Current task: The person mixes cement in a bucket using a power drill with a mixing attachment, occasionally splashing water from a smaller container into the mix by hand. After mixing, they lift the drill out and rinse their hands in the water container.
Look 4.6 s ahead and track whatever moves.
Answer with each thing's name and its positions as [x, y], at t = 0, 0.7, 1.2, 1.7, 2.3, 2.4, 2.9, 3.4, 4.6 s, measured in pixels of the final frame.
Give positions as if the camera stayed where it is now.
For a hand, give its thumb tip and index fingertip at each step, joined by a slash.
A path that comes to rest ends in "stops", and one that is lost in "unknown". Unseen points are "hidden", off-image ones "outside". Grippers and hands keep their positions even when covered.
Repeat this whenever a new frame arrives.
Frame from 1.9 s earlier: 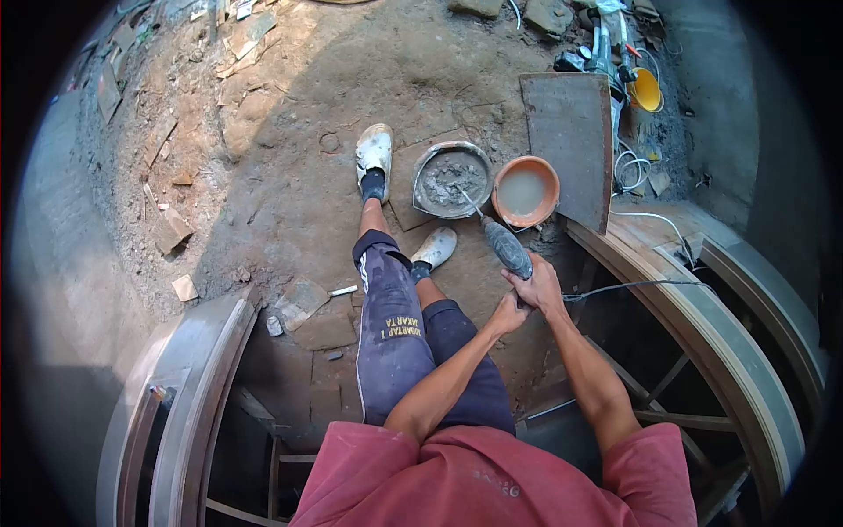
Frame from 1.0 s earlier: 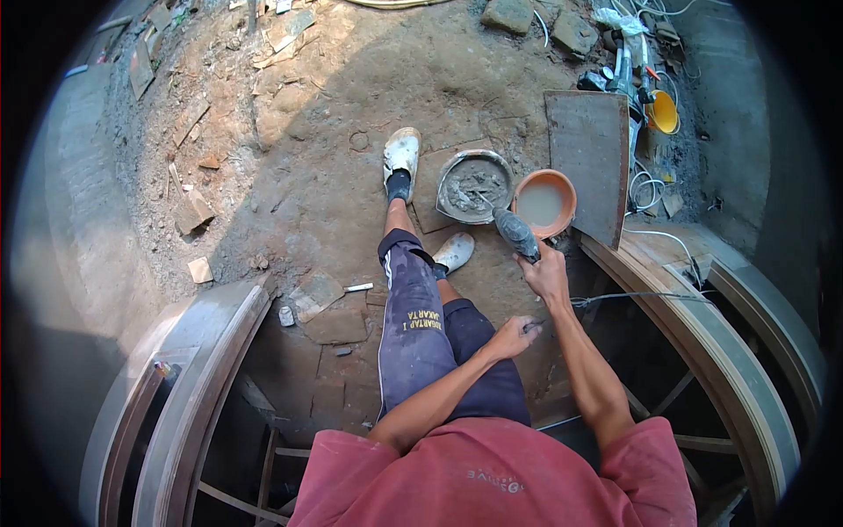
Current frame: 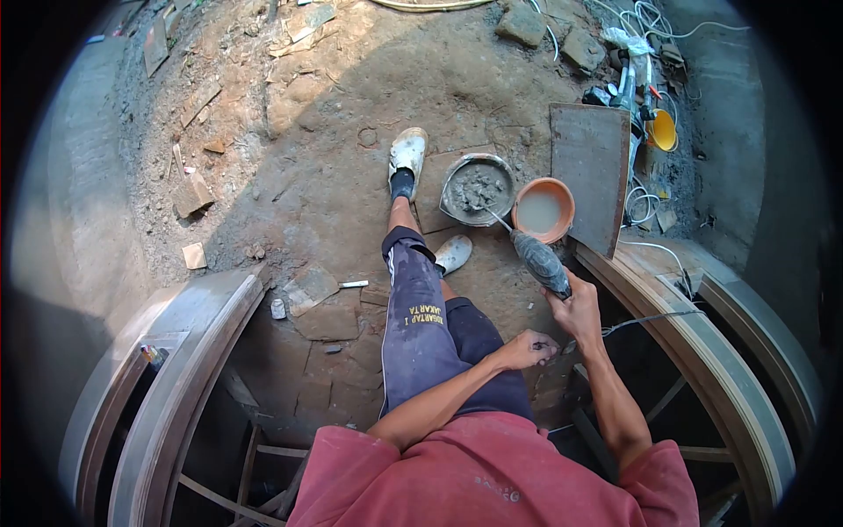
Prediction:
power drill with mixing attachment: [540, 262] [522, 238] [496, 220] [553, 250] [556, 243] [546, 233] [555, 234] [530, 223] [523, 210]
left hand: [553, 347]/[556, 346] [543, 341]/[546, 340] [540, 338]/[543, 337] [548, 341]/[550, 340] [550, 329]/[556, 327] [552, 327]/[556, 326] [549, 330]/[553, 331] [548, 315]/[554, 313] [554, 314]/[561, 314]
right hand: [545, 284]/[550, 261] [529, 265]/[534, 252] [504, 237]/[511, 226] [557, 272]/[566, 259] [563, 266]/[569, 247] [553, 256]/[558, 239] [563, 261]/[569, 247] [545, 247]/[546, 225] [542, 232]/[540, 212]

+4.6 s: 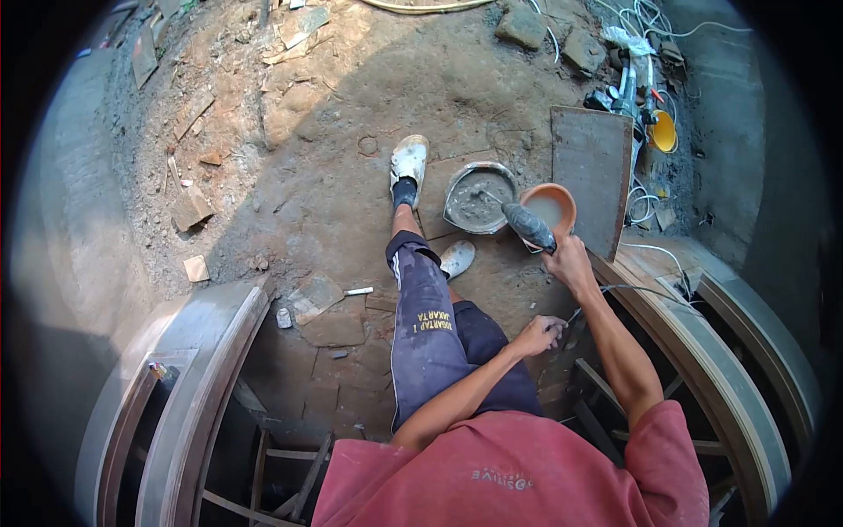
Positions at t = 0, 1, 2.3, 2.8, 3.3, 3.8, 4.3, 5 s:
power drill with mixing attachment: [529, 227] [552, 258] [519, 254] [553, 259] [560, 250] [549, 271] [540, 283] [515, 262]
left hand: [559, 325]/[565, 323] [570, 340]/[571, 341] [569, 335]/[568, 334] [581, 338]/[580, 336] [575, 338]/[573, 345] [578, 348]/[578, 348] [574, 342]/[573, 347] [566, 337]/[567, 340]
right hand: [549, 248]/[546, 228] [572, 287]/[570, 265] [539, 274]/[536, 253] [570, 279]/[567, 258] [565, 275]/[569, 265] [568, 293]/[564, 272] [565, 305]/[564, 284] [537, 283]/[535, 259]

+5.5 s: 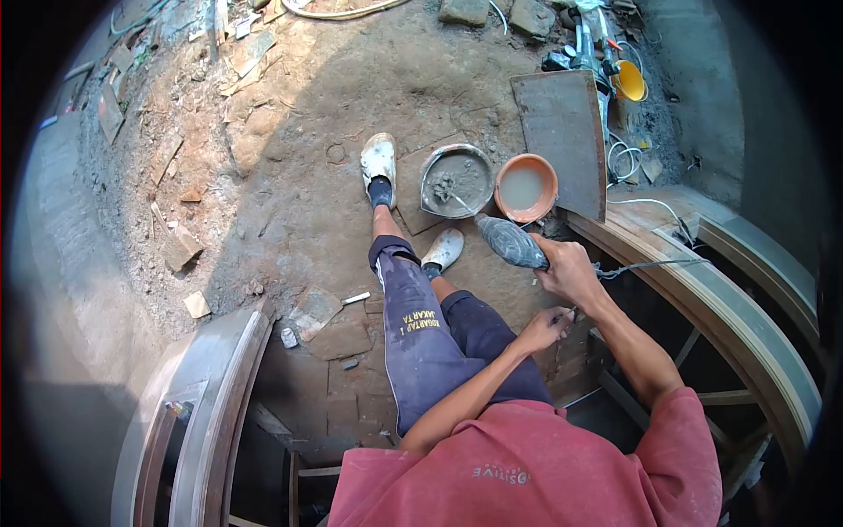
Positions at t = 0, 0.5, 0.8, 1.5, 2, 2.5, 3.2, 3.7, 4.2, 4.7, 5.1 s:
power drill with mixing attachment: [510, 242] [480, 230] [488, 216] [519, 230] [538, 229] [532, 222] [526, 199] [534, 195] [553, 203] [536, 197] [544, 212]
left hand: [572, 312]/[570, 316] [554, 316]/[558, 322] [556, 313]/[557, 316] [563, 316]/[564, 313] stops
right hand: [537, 264]/[530, 233] [505, 251]/[505, 234] [513, 239]/[511, 220] [537, 254]/[538, 228] [552, 253]/[552, 228] [548, 248]/[547, 222] [532, 221]/[537, 208] [540, 215]/[547, 207] [554, 224]/[558, 216] [539, 219]/[544, 215] [553, 235]/[555, 229]

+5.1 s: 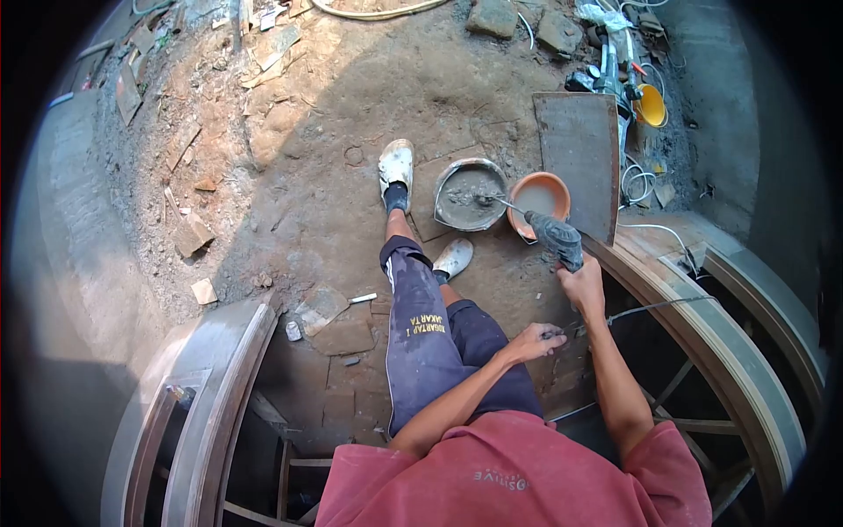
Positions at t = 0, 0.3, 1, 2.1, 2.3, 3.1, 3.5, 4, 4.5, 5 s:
power drill with mixing attachment: [555, 238] [534, 229] [529, 270] [496, 239] [487, 232] [534, 237] [523, 231] [513, 223] [520, 229] [500, 218]
left hand: [565, 334]/[561, 329] [559, 339]/[556, 333] [563, 342]/[560, 335] [553, 331]/[555, 323] [550, 330]/[552, 323] [548, 325]/[549, 320] [548, 327]/[549, 320] [542, 322]/[544, 316] [545, 322]/[546, 319] [543, 314]/[543, 321]
right hand: [561, 261]/[563, 255] [545, 254]/[546, 237] [548, 294]/[545, 267] [518, 260]/[513, 239] [507, 252]/[507, 238] [547, 263]/[547, 247] [533, 256]/[536, 240] [525, 249]/[528, 234] [531, 257]/[533, 242] [519, 240]/[522, 226]

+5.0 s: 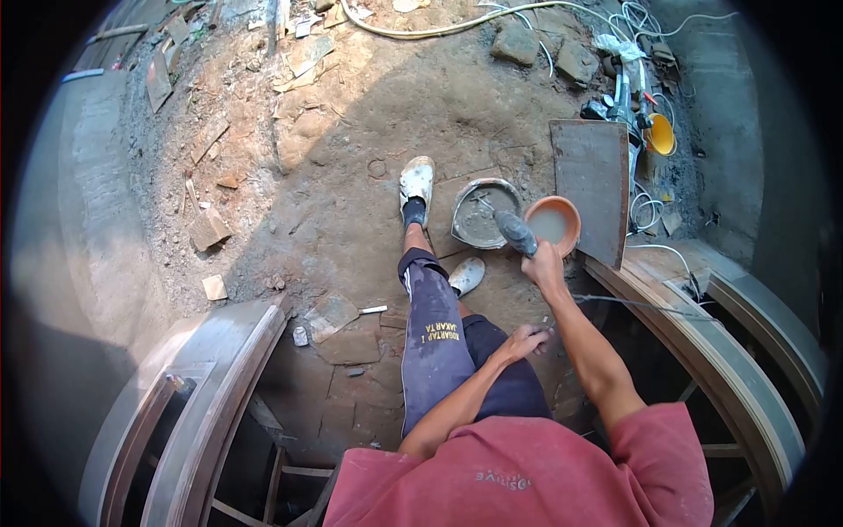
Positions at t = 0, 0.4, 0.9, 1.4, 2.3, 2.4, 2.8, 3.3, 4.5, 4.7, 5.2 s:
power drill with mixing attachment: [516, 233] [517, 238] [532, 254] [532, 255] [514, 265] [514, 264] [521, 257] stops
left hand: [553, 327]/[553, 335] [553, 337]/[556, 337] [546, 334]/[549, 332] [541, 327]/[547, 330] [539, 272]/[540, 272] [537, 264]/[538, 264] [549, 261]/[533, 258] [550, 265]/[534, 261] stops
right hand: [534, 255]/[536, 242] [536, 266]/[534, 253] [547, 280]/[548, 261] [543, 274]/[546, 256] [533, 280]/[541, 276] [532, 282]/[540, 278] [535, 276]/[545, 276] [533, 278]/[542, 280] stops

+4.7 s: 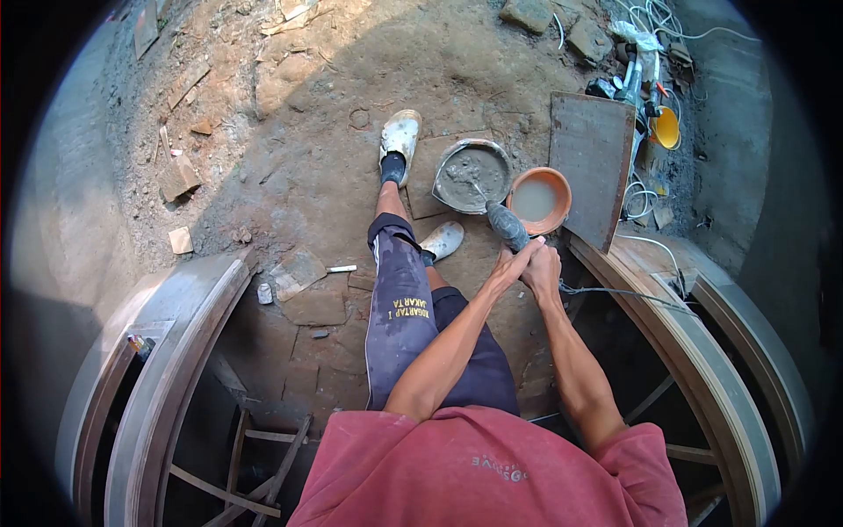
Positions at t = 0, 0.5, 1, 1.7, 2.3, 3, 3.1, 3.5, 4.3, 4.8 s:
right hand: [518, 250]/[528, 254] [515, 249]/[526, 254] [518, 249]/[529, 255] [519, 243]/[530, 244] [518, 242]/[529, 242] [522, 248]/[532, 245] [524, 247]/[533, 245] [525, 245]/[534, 244] [528, 242]/[535, 235] [529, 244]/[529, 230]

